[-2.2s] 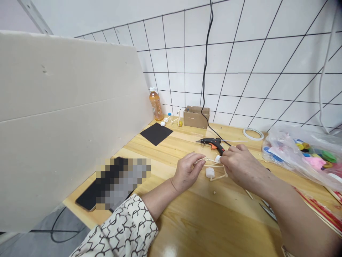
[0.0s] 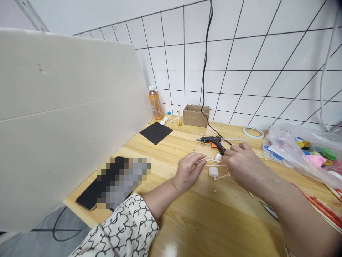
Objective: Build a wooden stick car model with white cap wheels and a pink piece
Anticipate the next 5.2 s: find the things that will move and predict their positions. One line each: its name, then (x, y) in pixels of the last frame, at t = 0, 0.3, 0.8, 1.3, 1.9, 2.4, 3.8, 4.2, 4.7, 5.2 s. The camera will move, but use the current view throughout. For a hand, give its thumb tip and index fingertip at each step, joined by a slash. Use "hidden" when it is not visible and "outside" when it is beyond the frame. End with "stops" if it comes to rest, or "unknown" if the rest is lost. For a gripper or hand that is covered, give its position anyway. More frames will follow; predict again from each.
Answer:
right hand: (231, 162)/(229, 168) (229, 162)/(228, 168) (228, 161)/(228, 168) (225, 161)/(227, 168) stops

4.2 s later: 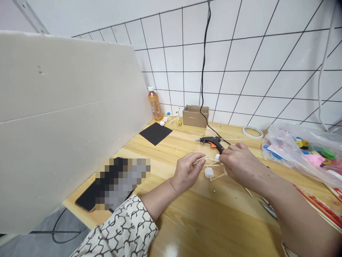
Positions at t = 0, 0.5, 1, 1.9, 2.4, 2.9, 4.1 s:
left hand: (204, 161)/(207, 158) (206, 163)/(206, 158) (205, 164)/(206, 157) (203, 165)/(204, 156) (202, 167)/(200, 156) (197, 159)/(198, 156) (198, 161)/(198, 157)
right hand: (224, 160)/(227, 168) (223, 160)/(226, 168) (223, 160)/(227, 168) (224, 160)/(227, 167) (223, 160)/(227, 168) (223, 160)/(227, 168) (219, 163)/(217, 169)

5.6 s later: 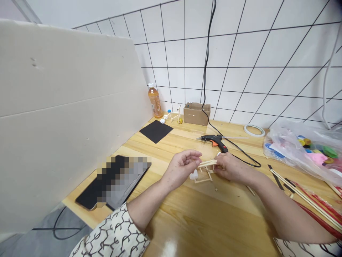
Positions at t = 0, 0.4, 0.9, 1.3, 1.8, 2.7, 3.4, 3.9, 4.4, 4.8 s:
wooden stick car frame with white cap wheels: (206, 168) (208, 168) (202, 170) stops
left hand: (203, 161)/(203, 156) (203, 161)/(202, 156) (202, 161)/(202, 155) (200, 160)/(201, 155) (197, 161)/(198, 154) (197, 165)/(200, 152) (197, 163)/(201, 154) stops
right hand: (217, 169)/(217, 174) (221, 160)/(217, 161) (208, 166)/(201, 165) (206, 166)/(203, 168) (207, 166)/(206, 170) (207, 166)/(205, 169) (207, 166)/(205, 168) (208, 166)/(206, 169) stops

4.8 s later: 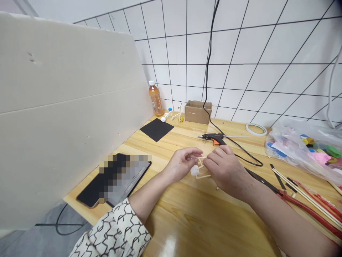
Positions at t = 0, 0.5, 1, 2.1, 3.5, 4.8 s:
wooden stick car frame with white cap wheels: (201, 167) (202, 167) (210, 165) (215, 165) (209, 165) (210, 164)
left hand: (199, 161)/(204, 154) (200, 161)/(203, 153) (198, 160)/(201, 152) (206, 162)/(205, 164) (188, 161)/(191, 164) (189, 161)/(191, 167)
right hand: (211, 166)/(208, 169) (211, 165)/(209, 169) (228, 155)/(225, 152) (224, 159)/(222, 161) (220, 159)/(220, 161) (220, 159)/(220, 162)

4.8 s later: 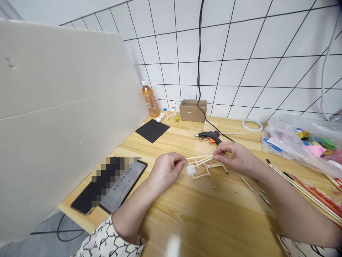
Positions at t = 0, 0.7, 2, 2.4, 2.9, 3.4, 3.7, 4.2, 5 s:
left hand: (184, 161)/(186, 167) (184, 162)/(187, 168) (197, 172)/(192, 171) (191, 169)/(190, 174) (191, 168)/(189, 174) (191, 166)/(189, 172) stops
right hand: (215, 157)/(215, 160) (214, 156)/(216, 160) (213, 156)/(215, 160) (213, 156)/(215, 160) (213, 156)/(215, 160) (213, 156)/(215, 160) (214, 156)/(214, 155) (210, 164)/(217, 170) (201, 161)/(205, 169)

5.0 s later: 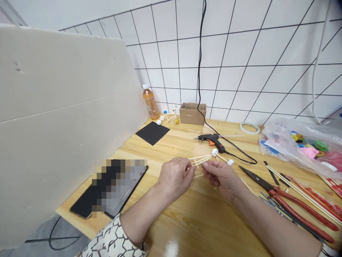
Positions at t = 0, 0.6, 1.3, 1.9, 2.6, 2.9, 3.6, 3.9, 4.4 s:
left hand: (193, 167)/(189, 172) (190, 157)/(189, 159) (191, 157)/(189, 164) (190, 158)/(189, 163) stops
right hand: (202, 163)/(206, 171) (215, 152)/(217, 158) (210, 151)/(215, 160) (209, 151)/(215, 161) (209, 152)/(214, 160) (209, 152)/(213, 160) (209, 159)/(205, 153) (210, 158)/(206, 155) (209, 157)/(206, 157)

